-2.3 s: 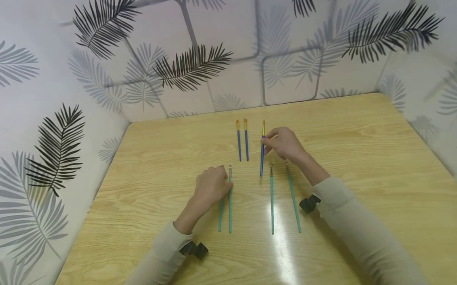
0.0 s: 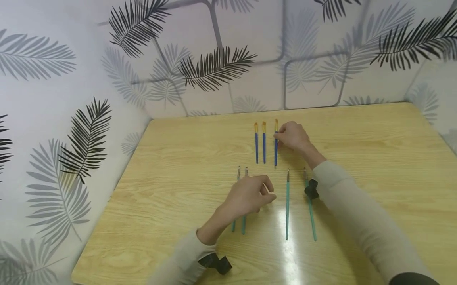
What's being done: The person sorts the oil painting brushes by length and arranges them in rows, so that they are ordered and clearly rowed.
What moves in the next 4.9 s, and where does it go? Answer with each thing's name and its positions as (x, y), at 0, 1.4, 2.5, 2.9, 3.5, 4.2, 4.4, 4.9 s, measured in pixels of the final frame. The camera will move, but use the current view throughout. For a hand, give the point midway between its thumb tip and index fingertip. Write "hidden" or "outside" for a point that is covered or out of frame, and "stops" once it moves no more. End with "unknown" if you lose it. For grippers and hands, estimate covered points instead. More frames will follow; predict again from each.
left hand: (271, 191) (275, 194) (279, 194) (280, 192) (281, 186) (287, 186) stops
right hand: (273, 137) (273, 138) (282, 136) (283, 137) (285, 140) (293, 150) (294, 151) (300, 159)

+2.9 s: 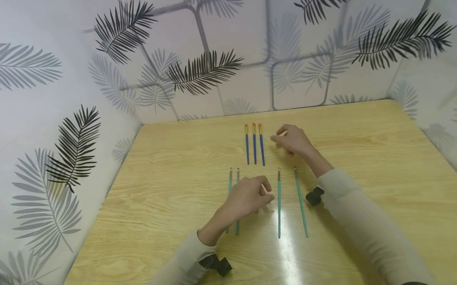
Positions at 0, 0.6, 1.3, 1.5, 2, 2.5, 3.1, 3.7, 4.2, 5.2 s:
left hand: (270, 191) (270, 185) (277, 184) (277, 184) (278, 184) (279, 186) (279, 188) (277, 193) (276, 191) (270, 189)
right hand: (272, 137) (274, 139) (282, 149) (282, 151) (288, 158) (295, 166) (299, 181) (300, 194) (302, 193) (297, 187)

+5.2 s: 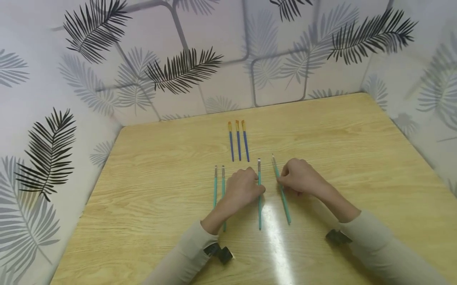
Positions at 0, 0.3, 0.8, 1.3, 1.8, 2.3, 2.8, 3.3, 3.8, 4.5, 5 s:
teal paintbrush: (260, 194) (256, 194) (250, 194) (242, 196) (236, 198) stops
teal paintbrush: (281, 190) (277, 188) (272, 190) (264, 192) (256, 195) (250, 196) (246, 198) (243, 198) stops
left hand: (254, 185) (253, 184) (247, 180) (239, 181) (233, 183) (230, 190) stops
right hand: (279, 181) (274, 179) (270, 181) (262, 182) (254, 185) (248, 188) (245, 189) (243, 190) stops

